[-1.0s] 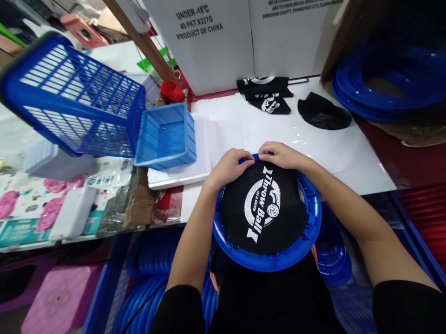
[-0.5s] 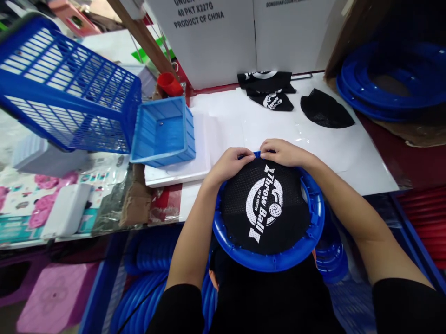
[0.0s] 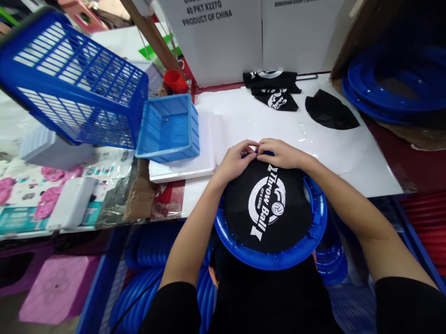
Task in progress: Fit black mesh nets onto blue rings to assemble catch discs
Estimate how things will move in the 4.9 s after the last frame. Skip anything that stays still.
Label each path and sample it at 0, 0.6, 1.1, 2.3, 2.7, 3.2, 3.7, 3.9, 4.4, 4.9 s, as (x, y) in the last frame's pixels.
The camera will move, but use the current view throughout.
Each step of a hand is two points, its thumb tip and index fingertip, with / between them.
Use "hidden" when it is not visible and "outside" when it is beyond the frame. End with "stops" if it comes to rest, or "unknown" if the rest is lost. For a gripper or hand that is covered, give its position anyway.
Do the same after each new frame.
blue ring with black Throw Ball mesh net: (270, 211) (271, 209) (271, 208) (275, 197) (274, 201) (272, 204) (272, 201) stops
left hand: (255, 154)/(260, 148) (254, 155)/(256, 152) (255, 160)/(258, 159) (265, 165)/(266, 161) (271, 169)/(268, 162) (263, 163)/(260, 164) (260, 156)/(257, 158) (258, 154)/(258, 157) (257, 153)/(258, 155) (256, 153)/(260, 152)
right hand: (257, 158)/(260, 160) (258, 156)/(261, 158) (261, 161)/(258, 161) (286, 162)/(280, 154) (277, 167)/(278, 163) (280, 172)/(273, 163) (279, 156)/(281, 156) (279, 153)/(280, 155) stops

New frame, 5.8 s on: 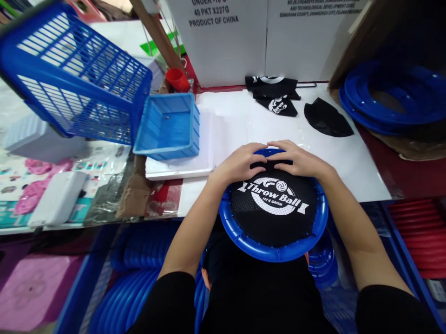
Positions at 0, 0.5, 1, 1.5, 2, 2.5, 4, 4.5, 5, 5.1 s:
blue ring with black Throw Ball mesh net: (273, 203) (274, 204) (273, 204) (271, 202) (270, 204) (270, 204) (270, 187) (273, 184) (272, 188) (272, 181)
smooth blue cover ring: (392, 94) (392, 94) (392, 94) (392, 94) (392, 94) (392, 94) (392, 95) (379, 109) (273, 181) (273, 177)
left hand: (262, 168)/(267, 164) (267, 166)/(271, 166) (265, 157)/(268, 159) (265, 152)/(266, 155) (263, 153)/(268, 152) (259, 153)/(265, 154) (254, 146)/(256, 145) (274, 251)/(270, 256) (264, 227)/(258, 206) (265, 224)/(257, 201)
right hand: (275, 166)/(264, 162) (275, 167)/(269, 168) (273, 155)/(273, 158) (271, 152)/(273, 154) (272, 152)/(273, 154) (271, 154)/(273, 155) (371, 111)/(372, 106) (438, 183)/(423, 182) unknown

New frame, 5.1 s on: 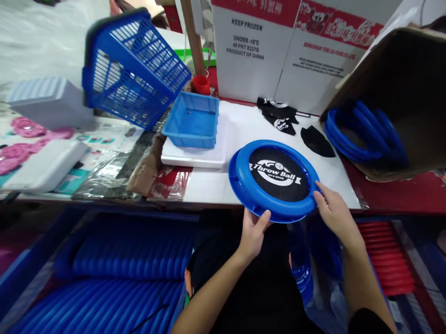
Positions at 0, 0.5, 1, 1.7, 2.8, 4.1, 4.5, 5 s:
blue ring with black Throw Ball mesh net: (273, 181) (273, 180) (268, 214) (273, 213) (288, 206) (291, 207) (290, 209) (282, 200)
smooth blue cover ring: (277, 175) (287, 171) hidden (270, 207) (294, 190) (301, 194) (295, 200) (284, 197)
left hand: (269, 210)/(260, 196) (287, 209)/(267, 187) (258, 259)/(251, 199) (296, 278)/(274, 221) (331, 254)/(316, 199) (304, 251)/(299, 202) (297, 251)/(296, 202) (278, 229)/(279, 212)
right hand: (314, 192)/(311, 182) (320, 221)/(308, 187) (367, 221)/(333, 185) (337, 286)/(306, 236) (365, 271)/(338, 221) (368, 259)/(339, 224) (364, 266)/(338, 233) (314, 252)/(294, 244)

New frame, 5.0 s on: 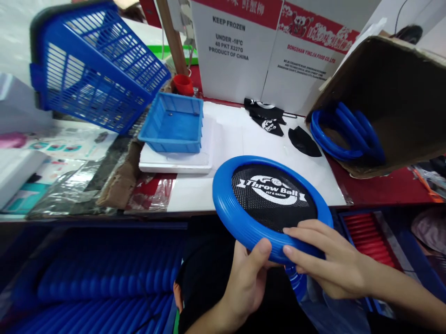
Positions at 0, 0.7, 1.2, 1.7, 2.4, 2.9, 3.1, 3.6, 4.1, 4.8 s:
blue ring with black Throw Ball mesh net: (272, 206) (260, 202) (260, 201) (262, 243) (263, 237) (260, 232) (258, 234) (262, 237) (264, 234) (260, 234)
smooth blue cover ring: (272, 206) (260, 202) (260, 201) (262, 243) (262, 239) (260, 234) (258, 236) (262, 240) (264, 237) (259, 237)
left hand: (267, 239)/(269, 218) (256, 234)/(243, 221) (253, 234)/(244, 222) (221, 258)/(222, 259) (239, 282)/(246, 227) (234, 241)/(250, 217) (233, 253)/(241, 220) (231, 252)/(240, 229) (235, 250)/(246, 230) (231, 238)/(235, 227)
right hand: (304, 257)/(285, 251) (300, 223)/(300, 215) (301, 215)/(293, 213) (309, 253)/(296, 217) (294, 246)/(282, 226) (290, 233)/(282, 215) (294, 237)/(285, 222) (291, 262)/(281, 229) (292, 246)/(285, 229) (296, 242)/(288, 229)

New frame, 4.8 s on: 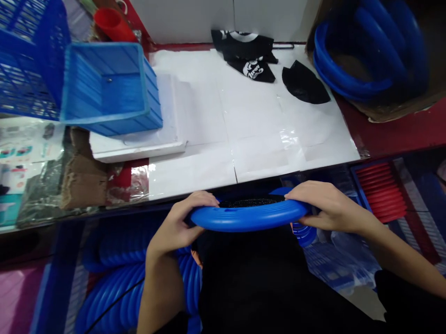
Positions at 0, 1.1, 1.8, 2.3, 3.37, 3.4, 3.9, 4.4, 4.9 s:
blue ring with black Throw Ball mesh net: (249, 211) (252, 222) (250, 198) (258, 208) (229, 232) (231, 229) (238, 228) (234, 235) (242, 224)
smooth blue cover ring: (249, 213) (254, 222) (249, 196) (258, 207) (229, 234) (231, 231) (238, 228) (234, 235) (242, 224)
left hand: (217, 219)/(219, 207) (254, 235)/(259, 210) (204, 186)/(209, 185) (241, 233)/(240, 192) (195, 259)/(202, 233) (196, 259)/(203, 231) (234, 237)/(235, 221) (220, 262)/(221, 228) (239, 232)/(241, 215)
right hand: (293, 213)/(283, 201) (269, 233)/(260, 208) (280, 171)/(280, 167) (289, 219)/(279, 187) (272, 237)/(260, 212) (273, 237)/(262, 212) (247, 238)/(247, 217) (269, 244)/(256, 214) (257, 224)/(247, 210)

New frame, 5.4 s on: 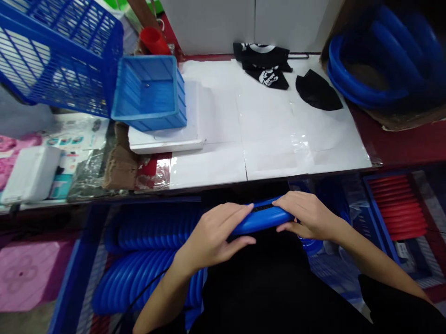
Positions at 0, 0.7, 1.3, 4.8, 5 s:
blue ring with black Throw Ball mesh net: (258, 218) (251, 217) (259, 216) (168, 249) hidden
smooth blue cover ring: (258, 218) (251, 219) (259, 219) (168, 249) hidden
left hand: (253, 238)/(256, 207) (215, 239)/(222, 209) (229, 250)/(239, 211) unknown
right hand: (277, 231)/(271, 209) (291, 241)/(275, 202) (298, 240)/(285, 205) (281, 256)/(270, 215) (275, 277)/(265, 233)

